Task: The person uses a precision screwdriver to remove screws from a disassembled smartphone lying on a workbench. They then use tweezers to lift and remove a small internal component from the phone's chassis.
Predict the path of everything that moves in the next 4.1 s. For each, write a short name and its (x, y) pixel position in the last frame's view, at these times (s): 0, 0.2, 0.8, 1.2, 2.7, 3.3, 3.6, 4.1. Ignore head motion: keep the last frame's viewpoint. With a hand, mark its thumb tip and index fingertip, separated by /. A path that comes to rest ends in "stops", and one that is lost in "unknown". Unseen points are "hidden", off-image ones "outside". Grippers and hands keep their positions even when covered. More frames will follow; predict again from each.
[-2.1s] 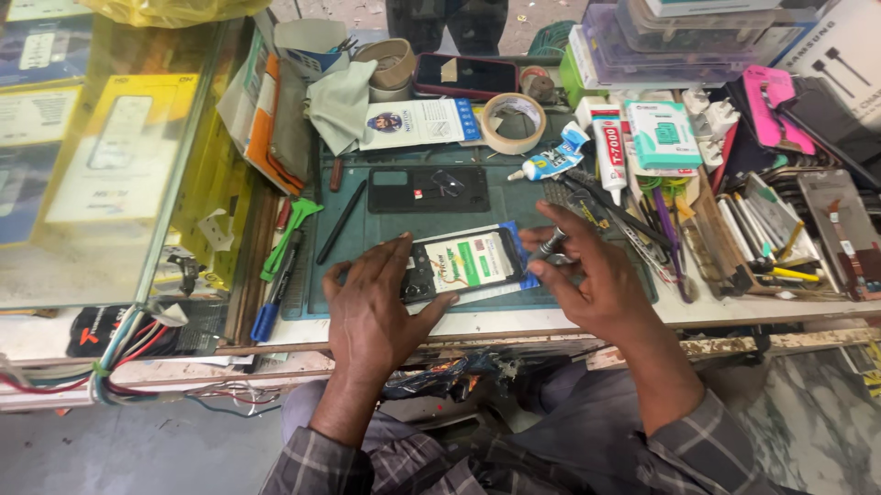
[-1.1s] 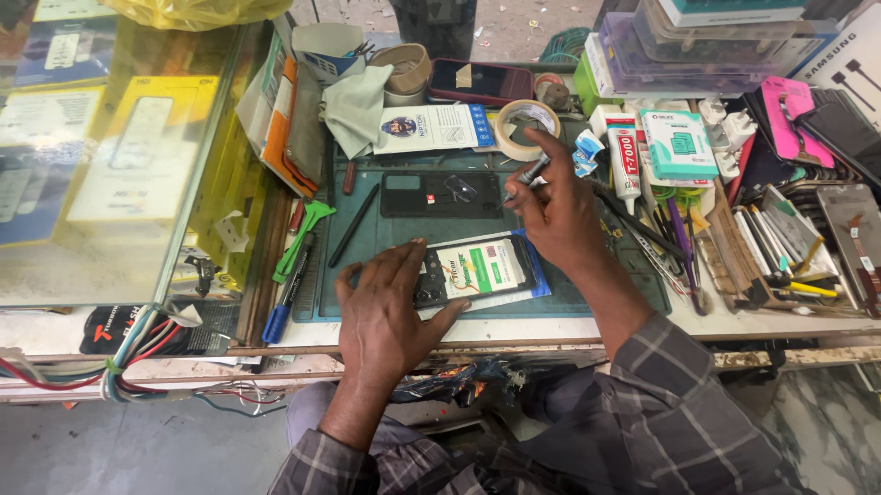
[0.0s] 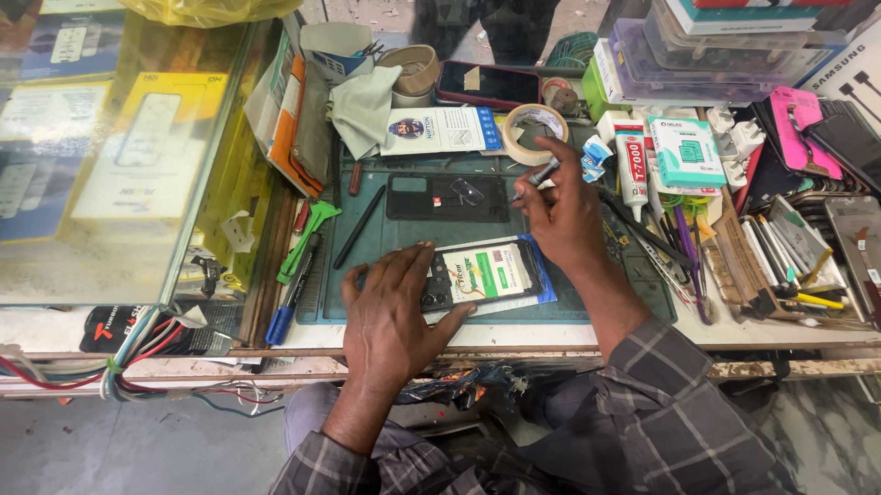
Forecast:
silver precision screwdriver: (537, 180) (544, 188) (579, 219) (575, 220) (554, 218) (547, 214) stops
right hand: (521, 185)/(541, 138) (530, 193)/(556, 147) (568, 223)/(606, 178) (566, 225)/(599, 182) (532, 231)/(554, 178) (529, 227)/(542, 175) (527, 226)/(530, 177) (530, 227)/(540, 174)

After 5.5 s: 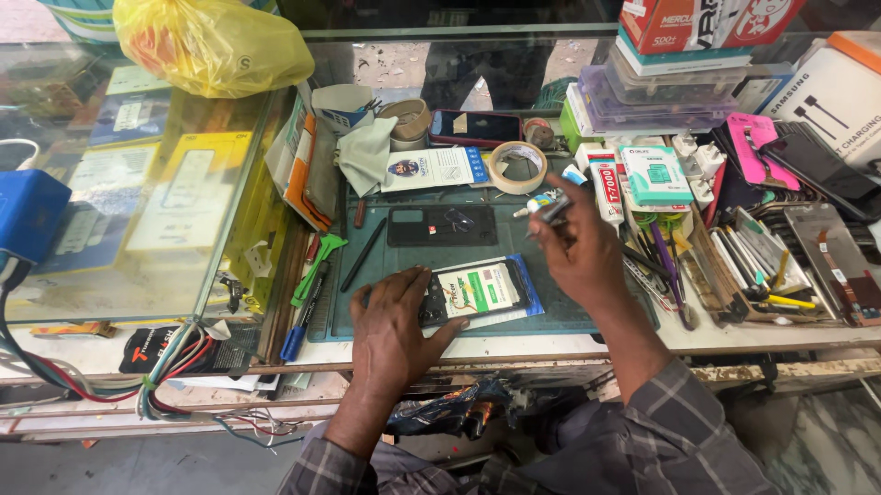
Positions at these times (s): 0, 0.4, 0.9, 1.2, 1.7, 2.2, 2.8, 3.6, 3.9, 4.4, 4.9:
silver precision screwdriver: (551, 212) (526, 191) (514, 191) (519, 184) (517, 189) (524, 195) (502, 222) (493, 226) (493, 227) (540, 215) (530, 223)
left hand: (459, 324)/(424, 272) (470, 324)/(423, 263) (468, 317)/(422, 260) (466, 315)/(422, 259) (466, 316)/(423, 261) (466, 315)/(423, 264) (467, 266)/(452, 254) (460, 263)/(456, 254) (460, 263)/(456, 255) (471, 314)/(433, 253) (464, 319)/(431, 257)
right hand: (532, 224)/(551, 177) (513, 190)/(531, 148) (505, 189)/(520, 151) (507, 188)/(527, 156) (504, 193)/(523, 165) (514, 197)/(536, 170) (501, 224)/(510, 185) (490, 227)/(498, 192) (486, 233)/(498, 197) (527, 223)/(544, 183) (517, 232)/(528, 196)

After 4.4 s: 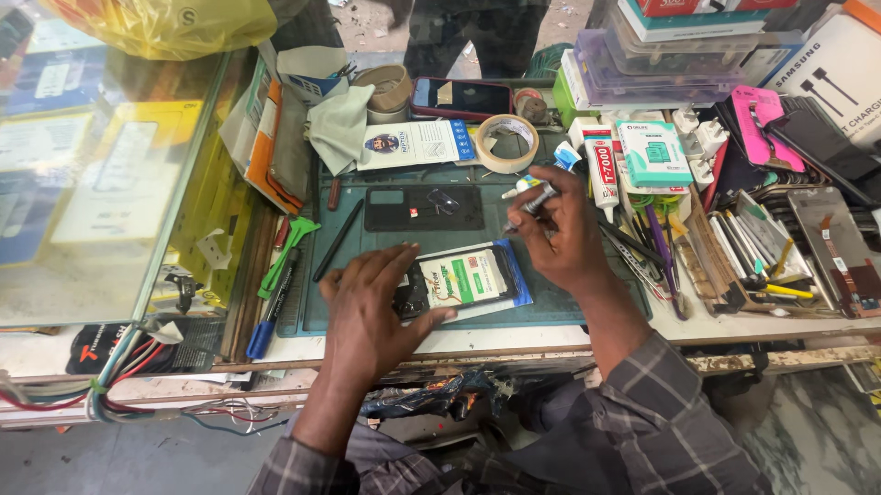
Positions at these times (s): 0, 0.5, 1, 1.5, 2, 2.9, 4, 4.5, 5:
silver precision screwdriver: (529, 208) (517, 216) (514, 218) (510, 215) (503, 213) (505, 215) (508, 217) (498, 169) (506, 178)
right hand: (514, 216)/(533, 172) (503, 225)/(515, 186) (493, 232)/(494, 186) (490, 230)/(494, 181) (493, 228)/(493, 177) (493, 232)/(496, 175) (496, 232)/(498, 175) (485, 177)/(499, 130) (491, 187)/(512, 139)

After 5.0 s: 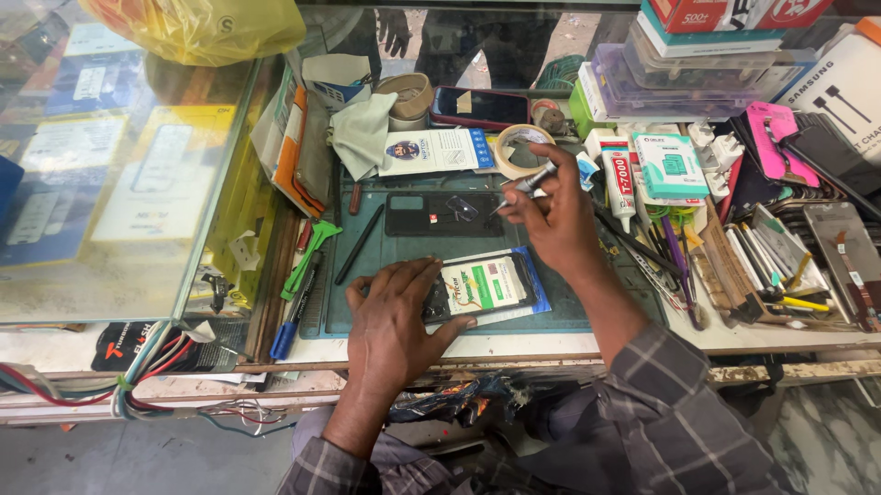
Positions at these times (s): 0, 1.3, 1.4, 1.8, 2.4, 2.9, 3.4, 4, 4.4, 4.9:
silver precision screwdriver: (526, 186) (530, 247) (530, 246) (539, 247) (570, 268) (562, 270) (551, 269) (557, 268) stops
left hand: (468, 325)/(432, 265) (474, 282)/(476, 273) (475, 282)/(475, 273) (474, 280)/(473, 272) (440, 296)/(434, 287) (440, 297)/(433, 288) (439, 298)/(433, 290) (440, 297)/(433, 290) (460, 303)/(454, 296) (459, 305)/(452, 298)
right hand: (511, 194)/(533, 148) (521, 257)/(545, 211) (520, 257)/(544, 212) (530, 255)/(557, 210) (557, 278)/(590, 227) (543, 285)/(571, 231) (537, 284)/(553, 231) (543, 283)/(570, 225) stops

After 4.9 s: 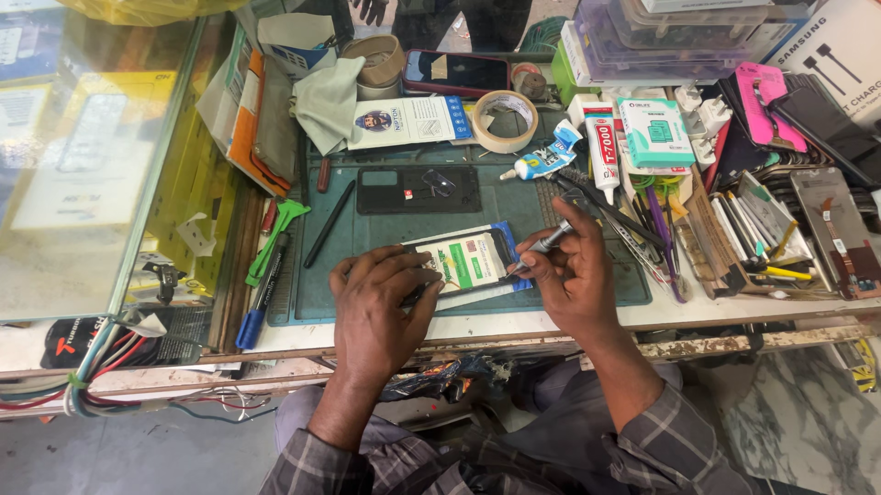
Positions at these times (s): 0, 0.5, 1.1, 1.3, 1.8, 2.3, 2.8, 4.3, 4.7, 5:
left hand: (436, 287)/(429, 280) (494, 334)/(490, 323) (501, 328)/(497, 320) (502, 329)/(498, 319) (504, 328)/(495, 322) (503, 328)/(491, 324) (501, 327)/(491, 320) stops

